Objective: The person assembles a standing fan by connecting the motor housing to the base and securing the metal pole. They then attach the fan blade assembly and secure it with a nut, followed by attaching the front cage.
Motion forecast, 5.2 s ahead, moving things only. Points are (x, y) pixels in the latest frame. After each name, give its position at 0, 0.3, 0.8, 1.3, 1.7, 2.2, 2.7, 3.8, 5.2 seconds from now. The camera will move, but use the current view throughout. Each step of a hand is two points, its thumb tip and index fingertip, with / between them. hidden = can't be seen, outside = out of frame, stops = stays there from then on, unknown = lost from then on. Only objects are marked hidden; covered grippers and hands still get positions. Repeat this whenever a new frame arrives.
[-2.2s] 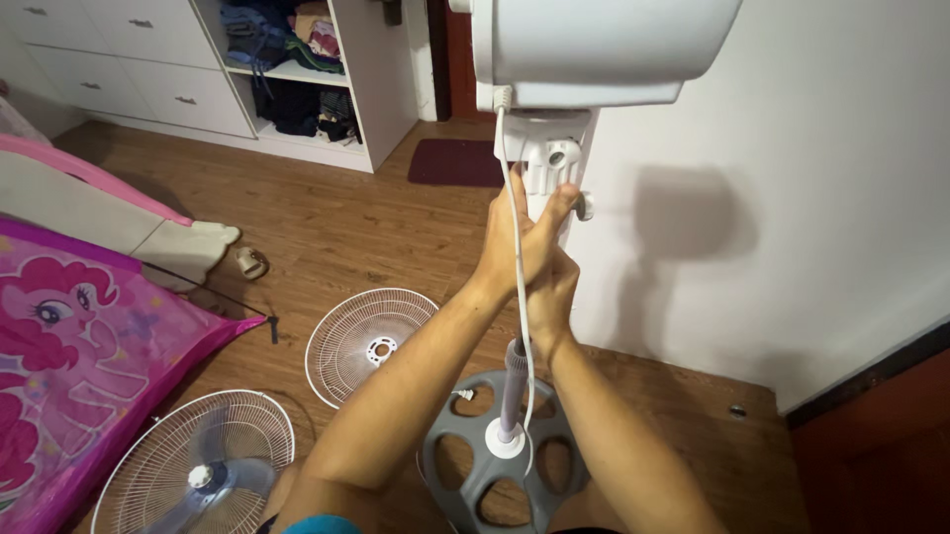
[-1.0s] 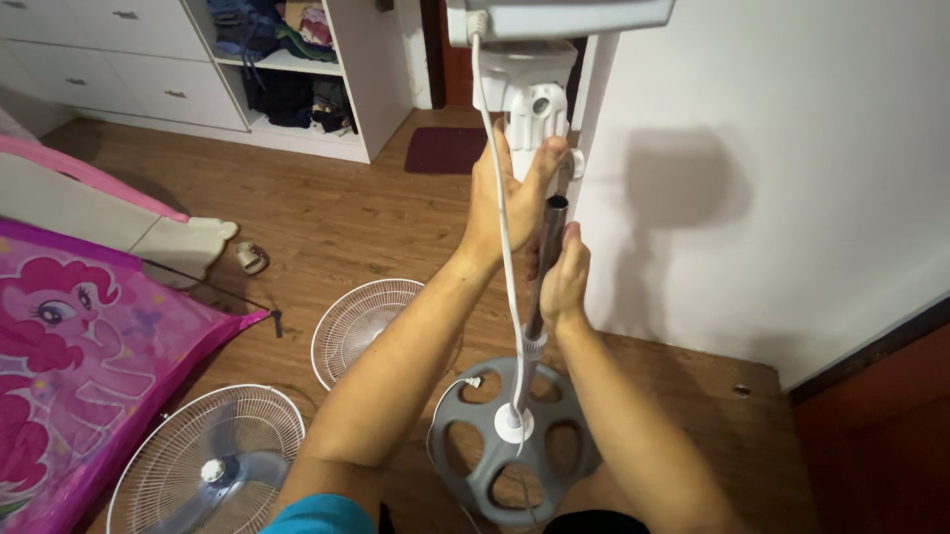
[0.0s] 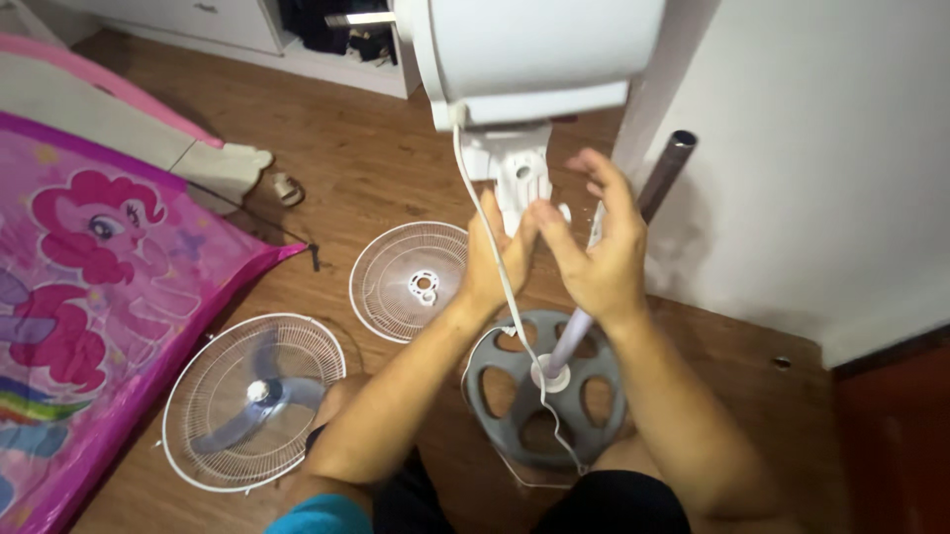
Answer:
white fan motor housing: (527, 67) (483, 114) (486, 179) (480, 180) (470, 162) (488, 177) (498, 221) (359, 324) (274, 503)
white power cord: (509, 297) (504, 312) (487, 308) (537, 473) (576, 471) (509, 422) (507, 409) (407, 502) outside
left hand: (535, 209)/(528, 193) (500, 260)/(495, 246) (489, 298)/(480, 271) (540, 427)/(541, 377) (613, 419)/(606, 382) (478, 373)/(469, 375) (480, 375)/(471, 371) (391, 476)/(393, 477) outside
right hand: (544, 209)/(586, 155) (484, 244)/(508, 215) (462, 276)/(484, 260) (453, 280)/(476, 247) (453, 269)/(477, 234) (477, 274)/(499, 235) (483, 304)/(501, 274) (379, 402)/(388, 373) outside/(313, 520)

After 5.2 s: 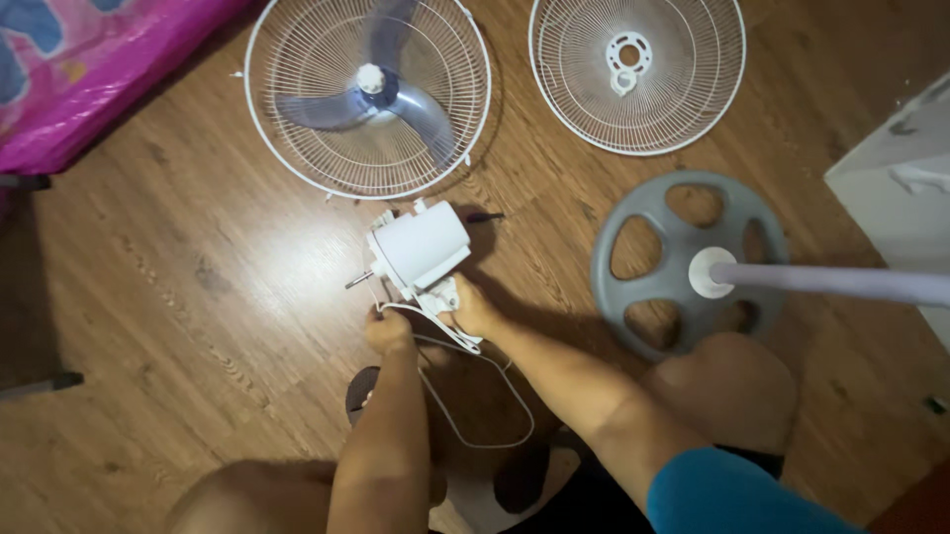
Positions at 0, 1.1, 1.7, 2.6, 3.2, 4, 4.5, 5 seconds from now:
white fan motor housing: (420, 249) (444, 222) (432, 217) (484, 280) stops
white power cord: (430, 338) (422, 321) (423, 325) (556, 492) hidden hidden hidden hidden
white ribbed locking collar: outside outside outside outside (876, 334) hidden hidden hidden
left hand: (383, 303)/(375, 302) (366, 265)/(358, 261) (366, 271)/(359, 267) (880, 316)/(881, 289) outside outside outside outside
right hand: (438, 313)/(445, 279) (434, 282)/(449, 256) (440, 284)/(460, 248) (908, 381)/(921, 365) outside outside outside outside

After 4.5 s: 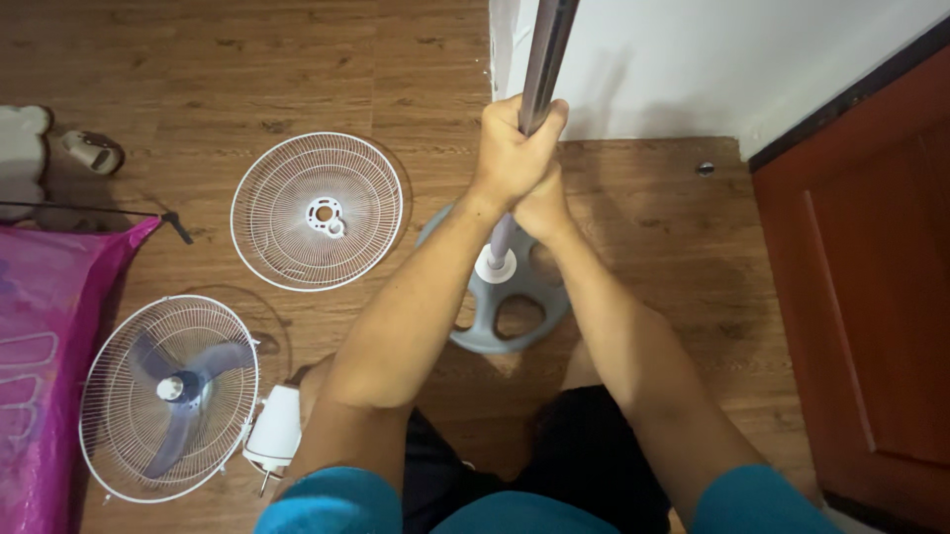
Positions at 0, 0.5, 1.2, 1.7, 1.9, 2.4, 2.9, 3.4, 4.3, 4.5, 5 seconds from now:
metal extension pole: (545, 67) (543, 67) (534, 53) (544, 47) (547, 51) (549, 50) (547, 52) (544, 55) (550, 54) (551, 49) (559, 46)
right hand: (496, 174)/(501, 159) (529, 175)/(528, 153) (477, 197)/(504, 169) (496, 199)/(529, 144) (488, 192)/(511, 161) (513, 199)/(533, 145) (498, 204)/(529, 162) (501, 203)/(531, 151) (484, 236)/(541, 152) (487, 223)/(554, 154) (501, 205)/(550, 165)

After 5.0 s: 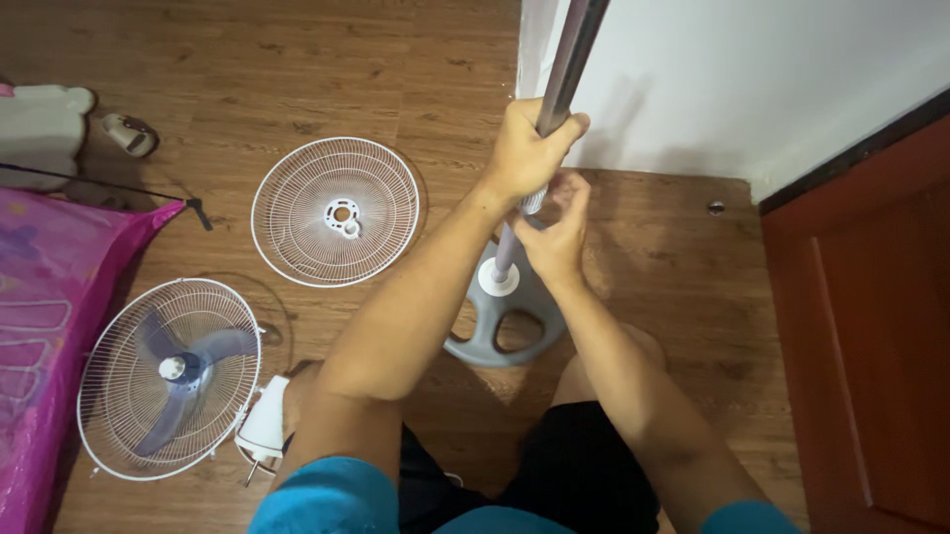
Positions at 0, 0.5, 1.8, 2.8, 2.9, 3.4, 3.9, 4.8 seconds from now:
metal extension pole: (570, 67) (572, 46) (589, 52) (582, 45) stops
white ribbed locking collar: (533, 199) (527, 193) (539, 177) (536, 162) (536, 164) (533, 166) (546, 130) (546, 137)
left hand: (582, 117)/(557, 147) (582, 123)/(559, 148) (511, 153)/(526, 135) (540, 191)/(539, 169) (542, 190)/(539, 167) (555, 195)/(543, 158) (543, 184)/(535, 162) (546, 192)/(527, 167)
right hand: (508, 206)/(555, 172) (505, 203)/(537, 166) (535, 168)/(537, 149) (546, 132)/(541, 118) (545, 129)/(540, 119) (545, 128)/(536, 114) (558, 139)/(546, 74) (526, 157)/(528, 124)

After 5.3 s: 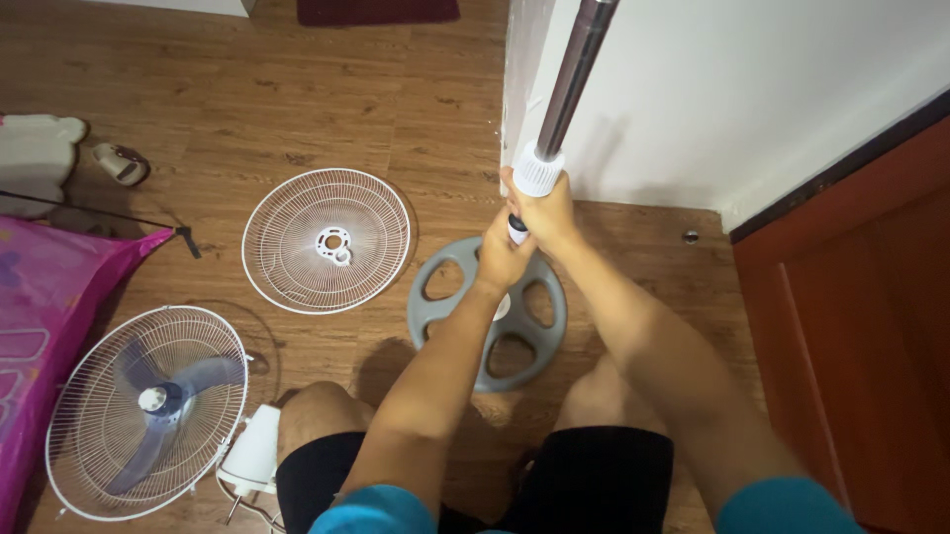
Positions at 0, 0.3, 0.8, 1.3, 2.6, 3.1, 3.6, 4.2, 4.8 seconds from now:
metal extension pole: (572, 89) (576, 91) (579, 89) (587, 92) (584, 98) (585, 101) (576, 108) (585, 104) (588, 101)
white ribbed locking collar: (539, 171) (541, 173) (545, 176) (553, 172) (550, 178) (553, 175) (548, 174) (562, 164) (559, 171)
left hand: (542, 231)/(531, 208) (540, 238)/(530, 220) (541, 238)/(533, 216) (546, 239)/(539, 216) (541, 237)/(526, 203) (549, 228)/(538, 214) (546, 230)/(537, 216) (555, 230)/(545, 204) (549, 218)/(548, 192)
right hand: (502, 173)/(511, 189) (500, 190)/(519, 193) (498, 189)/(523, 205) (505, 185)/(519, 189) (514, 174)/(518, 194) (505, 192)/(532, 203) (505, 197)/(530, 204) (516, 178)/(526, 187) (521, 176)/(528, 187)

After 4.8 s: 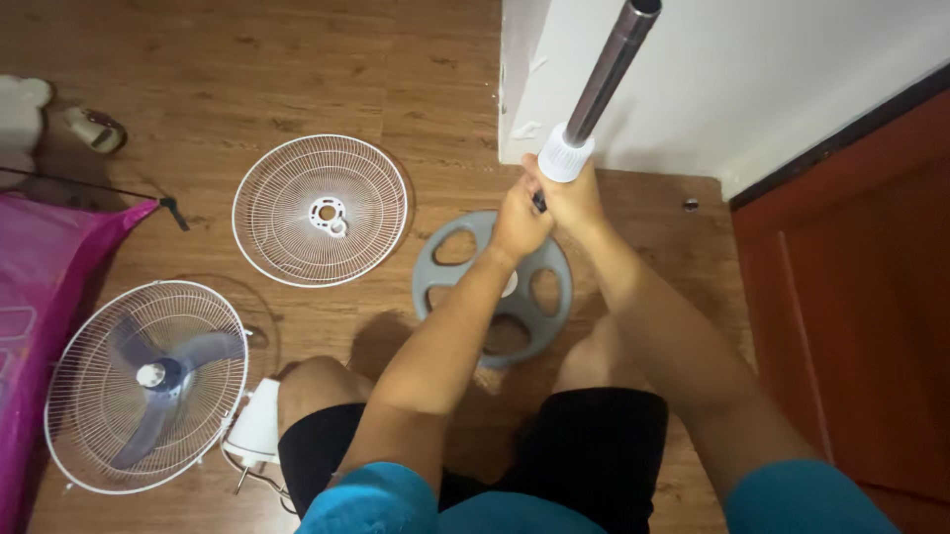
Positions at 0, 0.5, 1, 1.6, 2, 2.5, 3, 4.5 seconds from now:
metal extension pole: (604, 82) (592, 109) (576, 143) (581, 129) stops
white ribbed locking collar: (566, 154) (559, 173) (551, 200) stops
white round base cap: (509, 283) (509, 283) (509, 283) (509, 283) (509, 283) (487, 289) (492, 286) (539, 184)
black-handled screwdriver: hidden hidden hidden hidden (341, 350) (341, 350) (338, 364) (538, 139)
left hand: (554, 204)/(553, 176) (527, 199)/(534, 157) (561, 218)/(560, 173) (510, 227)/(506, 170) (476, 287)/(461, 275) (431, 327)/(427, 321) (334, 399)/(320, 391) (509, 210)/(518, 200)
right hand: (528, 160)/(535, 172) (534, 196)/(529, 178) (541, 237)/(537, 198) (549, 239)/(540, 224) (530, 277)/(523, 266) (503, 283)/(508, 290) (505, 291)/(508, 293) (581, 210)/(573, 197)

